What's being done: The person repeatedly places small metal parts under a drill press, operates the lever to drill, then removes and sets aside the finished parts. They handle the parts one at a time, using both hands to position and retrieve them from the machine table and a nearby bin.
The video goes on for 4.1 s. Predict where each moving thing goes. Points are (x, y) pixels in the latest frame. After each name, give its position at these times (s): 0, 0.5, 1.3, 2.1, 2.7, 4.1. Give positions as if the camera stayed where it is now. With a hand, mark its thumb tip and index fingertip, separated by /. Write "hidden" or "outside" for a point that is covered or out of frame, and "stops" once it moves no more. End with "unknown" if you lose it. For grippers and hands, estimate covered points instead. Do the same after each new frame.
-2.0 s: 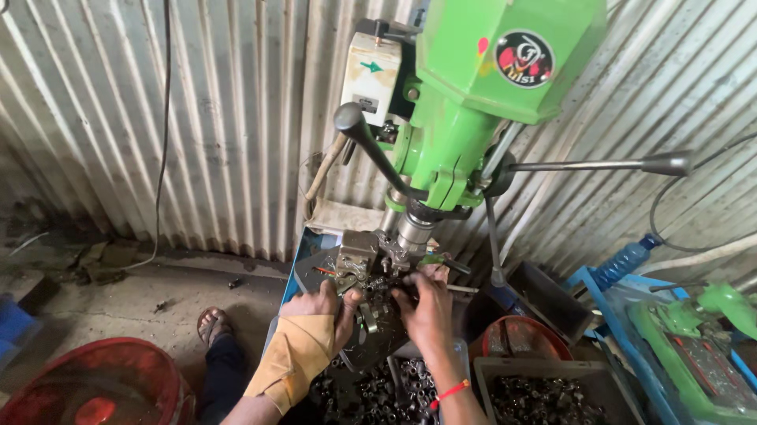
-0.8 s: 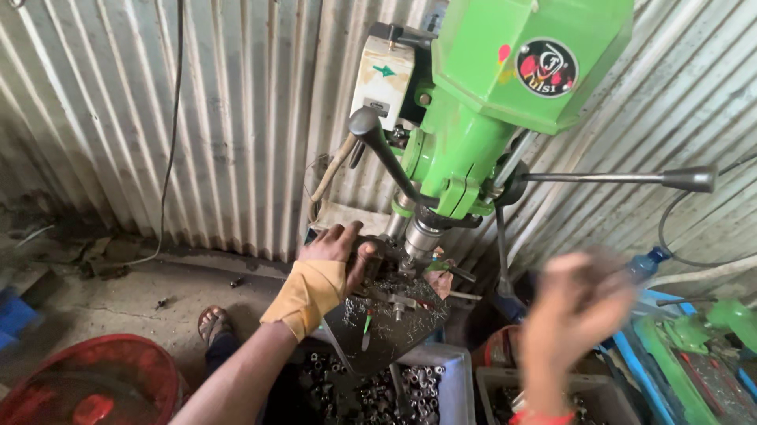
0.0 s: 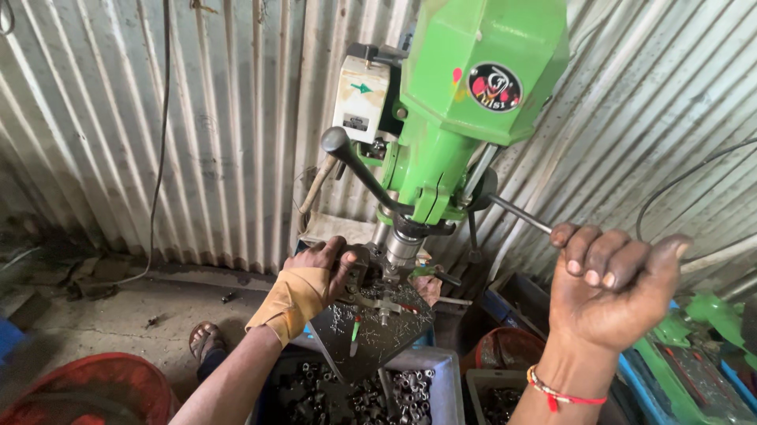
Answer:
drill press feed lever with black knob: (538, 224) (603, 227) (674, 343) outside outside (726, 368)
metal toggle clamp handle: (343, 272) (402, 268) (366, 384) outside outside outside
small dark metal part: (389, 281) (389, 281) (389, 281) (389, 351) hidden hidden
small dark metal part: hidden hidden hidden hidden outside (404, 326)
left hand: (353, 253)/(341, 246) (413, 253)/(394, 246) (383, 357)/(358, 332) outside outside outside
right hand: (687, 256)/(610, 296) outside/(710, 312) outside outside outside unknown

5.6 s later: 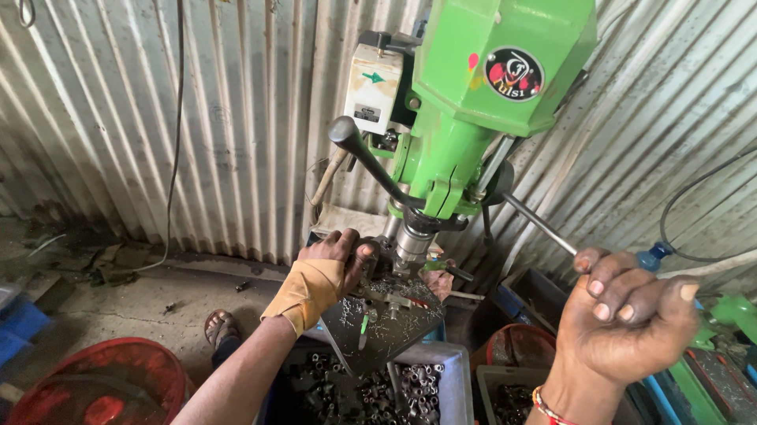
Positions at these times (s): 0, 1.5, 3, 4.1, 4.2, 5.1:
drill press feed lever with black knob: (556, 236) (595, 170) (595, 170) (492, 196) (514, 204) (556, 208)
metal toggle clamp handle: (355, 264) (371, 294) (328, 281) hidden hidden (400, 219)
small dark metal part: hidden hidden (382, 278) (440, 235) stops
left hand: (369, 247)/(352, 240) (378, 298)/(349, 299) (346, 292)/(318, 286) unknown
right hand: (693, 296)/(624, 327) (434, 283)/(416, 281) (387, 281)/(387, 272) (632, 183)/(575, 225) (649, 196)/(592, 236) (662, 213)/(616, 249)

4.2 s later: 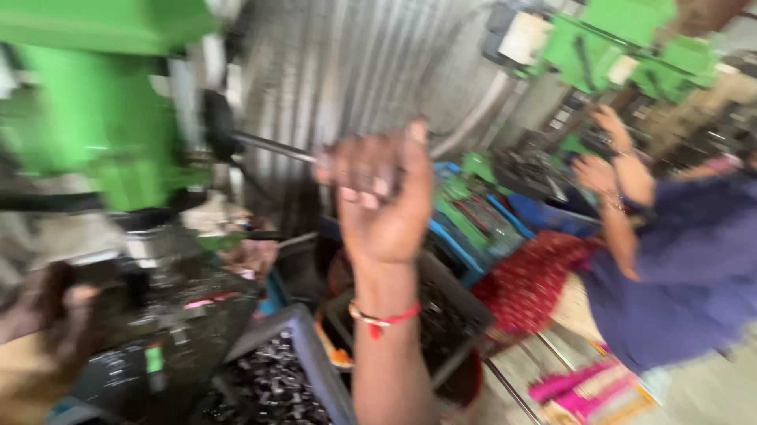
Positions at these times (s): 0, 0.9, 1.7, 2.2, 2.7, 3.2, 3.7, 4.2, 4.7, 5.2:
drill press feed lever with black knob: (302, 155) (343, 143) (350, 143) (342, 63) stops
metal toggle clamp handle: hidden (155, 251) (184, 226) (186, 262) (164, 275) (147, 288) stops
right hand: (423, 136)/(386, 200) (434, 137)/(408, 185) (435, 148)/(407, 182) (255, 218)/(242, 223) (376, 247)/(356, 253) (278, 402)/(249, 373) (280, 387)/(253, 385) (270, 400)/(246, 387) (234, 396)/(227, 378) (272, 373)/(269, 358)

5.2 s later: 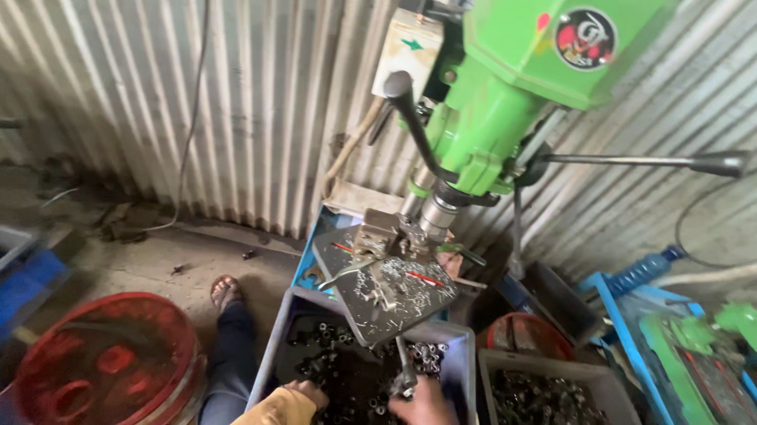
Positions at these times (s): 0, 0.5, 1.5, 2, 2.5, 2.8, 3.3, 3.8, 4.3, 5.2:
handful of dark metal parts: (310, 380) (423, 275) (404, 256) stops
handful of dark metal rings: (406, 385) (470, 310) hidden hidden hidden hidden hidden hidden hidden hidden
bunch of small metal parts: hidden hidden hidden hidden hidden hidden (475, 325) (435, 282) (419, 268) (419, 268)
left hand: (327, 413)/(338, 385) (448, 318)/(444, 300) (370, 410)/(373, 378) (346, 376)/(362, 356) (356, 366)/(364, 346) (355, 355)/(350, 337) (343, 357)/(340, 344) (332, 373)/(333, 364) (317, 388)/(320, 381) (341, 377)/(343, 366)
right hand: (390, 396)/(393, 380) (466, 316)/(460, 307) (384, 386)/(386, 353) (391, 405)/(378, 374) (387, 394)/(372, 379) (396, 394)/(384, 376) (460, 330)/(467, 317) (444, 289)/(448, 271) (353, 390)/(354, 348) (364, 380)/(364, 354)

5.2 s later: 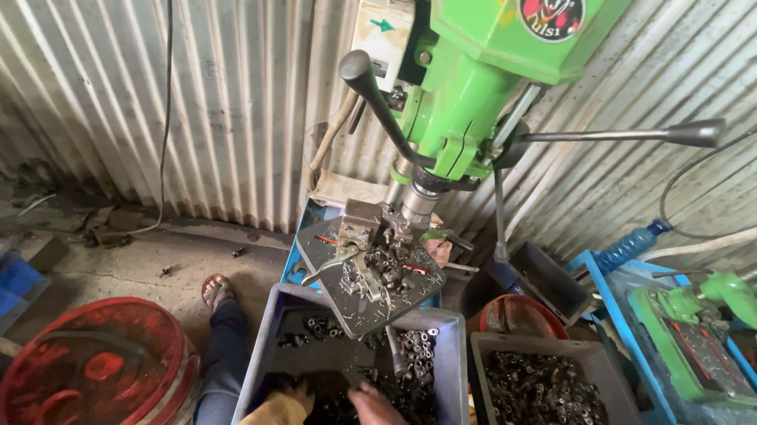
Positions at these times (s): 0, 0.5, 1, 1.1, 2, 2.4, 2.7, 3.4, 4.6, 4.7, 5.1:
drill press feed lever with black knob: (617, 135) (617, 135) (617, 135) (617, 135) (617, 135) (617, 135) (617, 135) (617, 135) (567, 188) (565, 189) (561, 193)
metal toggle clamp handle: (331, 262) (331, 262) (331, 262) (331, 262) (331, 262) (331, 262) (331, 262) (346, 244) (353, 216) stops
scoop of dark metal ring parts: hidden hidden (414, 400) (431, 396) (370, 279) (378, 281) stops
small metal ring part: hidden hidden hidden hidden (389, 254) (419, 262) (407, 266) (378, 233) (405, 228) stops
left hand: (313, 407)/(317, 392) (355, 383)/(361, 367) (443, 422)/(455, 412) (433, 411)/(443, 402) (369, 328)/(358, 286) (365, 320)/(359, 286) (365, 330)/(359, 308) (361, 258)/(353, 237) (374, 195)/(364, 197) stops
right hand: (337, 411)/(338, 379) (365, 410)/(368, 393) (416, 362)/(405, 366) (442, 348)/(425, 352) (406, 267)/(407, 256) (438, 270)/(430, 265) (423, 267)/(415, 263) (393, 239)/(390, 238) (723, 209)/(654, 238) (719, 214)/(653, 243) (707, 229)/(640, 256)

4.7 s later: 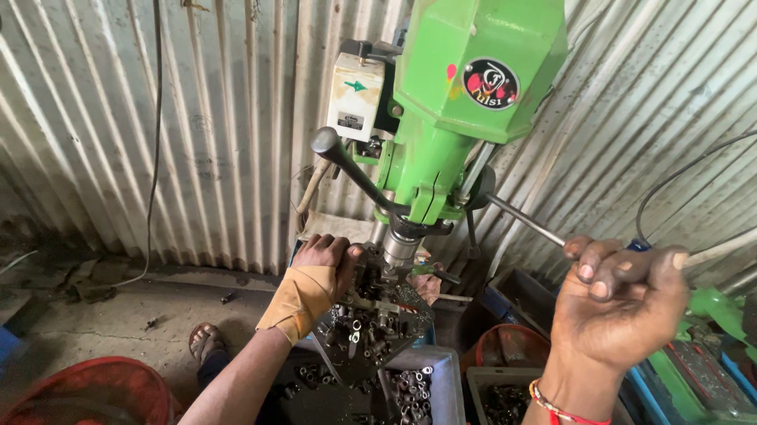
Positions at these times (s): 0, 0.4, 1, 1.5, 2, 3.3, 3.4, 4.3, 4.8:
drill press feed lever with black knob: (544, 230) (541, 235) (537, 242) (534, 244) (575, 182) (575, 182) (575, 182) (550, 221) (544, 230)
metal toggle clamp handle: (341, 262) (340, 264) (338, 265) (338, 265) (313, 291) (331, 297) (330, 298) (329, 269) (328, 268)
small dark metal part: hidden hidden hidden hidden hidden (376, 301) (375, 296) (384, 282) (384, 282)
left hand: (357, 248)/(349, 249) (358, 250)/(349, 251) (357, 251)/(346, 253) (356, 251)/(345, 251) (334, 290)/(314, 279) (349, 298)/(327, 271) (348, 299)/(326, 271) (339, 255)/(335, 248) (340, 254)/(336, 249)
right hand: (686, 266)/(628, 295) (677, 280)/(619, 308) (667, 294)/(612, 317) (654, 303)/(599, 324) (465, 310)/(455, 299) (384, 312)/(386, 299) (381, 303)/(387, 293) (682, 239)/(631, 263) (695, 274)/(621, 314)

